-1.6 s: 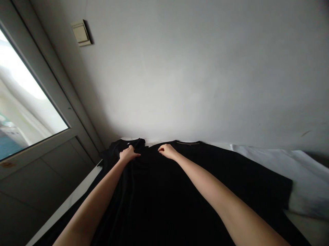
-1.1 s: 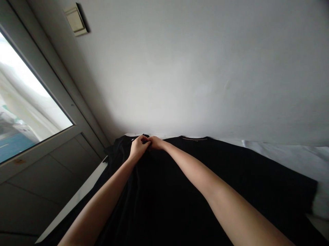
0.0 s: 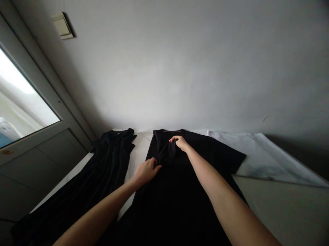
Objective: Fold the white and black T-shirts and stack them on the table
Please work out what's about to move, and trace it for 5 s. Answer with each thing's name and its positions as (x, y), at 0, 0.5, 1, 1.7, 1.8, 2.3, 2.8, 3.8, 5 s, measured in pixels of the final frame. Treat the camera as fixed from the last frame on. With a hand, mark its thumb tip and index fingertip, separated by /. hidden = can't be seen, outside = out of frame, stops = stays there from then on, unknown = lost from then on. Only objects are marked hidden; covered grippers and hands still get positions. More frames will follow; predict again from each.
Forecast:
black T-shirt with light collar trim: (177, 184) (178, 172) (177, 169) (177, 170) (177, 171) (178, 171) (179, 172) (177, 173) (178, 167)
left hand: (159, 165)/(157, 163) (155, 132)/(155, 131) (156, 131)/(155, 130) (154, 132)/(154, 131) (154, 132)/(154, 131) (157, 130)/(158, 130) (157, 132)/(158, 132) (156, 141)/(157, 134) (159, 141)/(156, 135)
right hand: (176, 142)/(171, 142) (172, 145)/(175, 142) (172, 141)/(172, 141) (175, 141)/(175, 141) (176, 141)/(176, 141) (179, 139)/(178, 140) (180, 143)/(181, 142) (160, 140)/(161, 136) (155, 132)/(157, 131)

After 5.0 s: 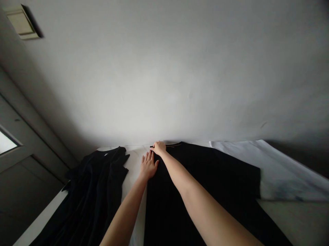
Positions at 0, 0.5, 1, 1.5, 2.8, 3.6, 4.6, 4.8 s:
black T-shirt with light collar trim: (184, 191) (185, 193) (188, 206) (193, 221) (194, 219) outside outside outside
left hand: (158, 160)/(154, 152) (156, 161)/(154, 153) (160, 165)/(158, 156) (169, 200)/(165, 191) (175, 201)/(177, 191) outside/(158, 245) unknown
right hand: (151, 148)/(154, 147) (152, 148)/(152, 146) (166, 164)/(167, 154) (184, 165)/(189, 161) (174, 166)/(172, 159) (171, 224)/(159, 215) (179, 240)/(174, 243) (183, 231)/(177, 238)

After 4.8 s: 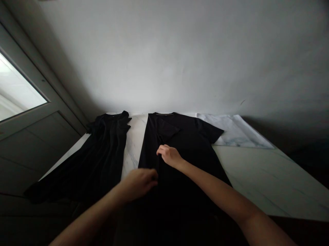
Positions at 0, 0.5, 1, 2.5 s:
black T-shirt with light collar trim: (176, 159) (175, 157) (175, 160) (170, 148)
left hand: (155, 182)/(157, 179) (160, 138)/(164, 138) (161, 135)/(164, 135) (153, 117)/(154, 115)
right hand: (161, 152)/(157, 155) (158, 144)/(162, 146) (158, 149)/(163, 153) (170, 123)/(171, 124)

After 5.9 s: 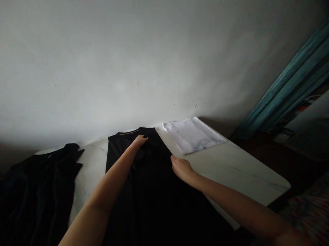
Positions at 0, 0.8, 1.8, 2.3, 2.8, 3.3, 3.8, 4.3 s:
black T-shirt with light collar trim: (149, 179) (143, 170) (137, 168) (137, 169) (138, 170) (139, 175) (140, 179) (140, 189)
left hand: (149, 139)/(148, 139) (137, 142)/(137, 144) (133, 144)/(131, 147) (128, 148)/(127, 150) (129, 150)/(126, 146) (128, 149)/(128, 143) (146, 155)/(146, 147) (155, 174)/(159, 173)
right hand: (176, 163)/(171, 162) (148, 133)/(144, 132) (148, 130)/(147, 130) (147, 130)/(147, 129) (150, 132)/(151, 132) (147, 140)/(144, 135) (147, 146)/(147, 138) (161, 159)/(159, 158)

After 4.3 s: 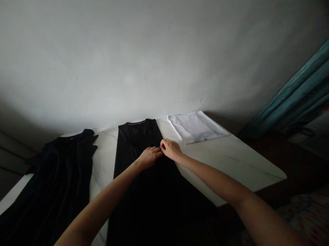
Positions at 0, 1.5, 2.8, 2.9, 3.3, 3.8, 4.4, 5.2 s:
black T-shirt with light collar trim: (144, 168) (144, 171) (145, 162) (145, 162) (144, 157) (144, 154) stops
left hand: (157, 157)/(161, 157) (144, 148)/(143, 145) (134, 139)/(132, 137) (133, 138)/(131, 135) (150, 136)/(150, 130) (128, 128)/(130, 126) (120, 127)/(121, 127) (128, 132)/(129, 127)
right hand: (163, 145)/(162, 145) (166, 159)/(160, 158) (152, 142)/(153, 135) (151, 140)/(153, 134) (149, 127)/(148, 123) (145, 123)/(144, 124) (129, 128)/(132, 129) (128, 134)/(127, 128)

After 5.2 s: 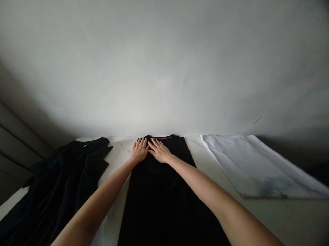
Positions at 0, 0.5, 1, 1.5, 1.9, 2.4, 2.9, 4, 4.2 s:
black T-shirt with light collar trim: (164, 184) (164, 184) (165, 184) (168, 201) (170, 213) (168, 209) (167, 206) (164, 188) (164, 188)
left hand: (148, 148)/(149, 141) (140, 139)/(135, 141) (140, 139)/(136, 139) (152, 171)/(154, 167) (152, 162)/(152, 158) (149, 159)/(149, 155) (149, 160)/(149, 156) (170, 193)/(174, 195) (175, 194)/(174, 193)
right hand: (147, 151)/(147, 143) (181, 136)/(183, 135) (181, 135)/(182, 135) (175, 182)/(171, 179) (172, 188)/(167, 186) (173, 184)/(170, 182) (177, 165)/(172, 163) (182, 138)/(178, 138) (182, 136)/(178, 136)

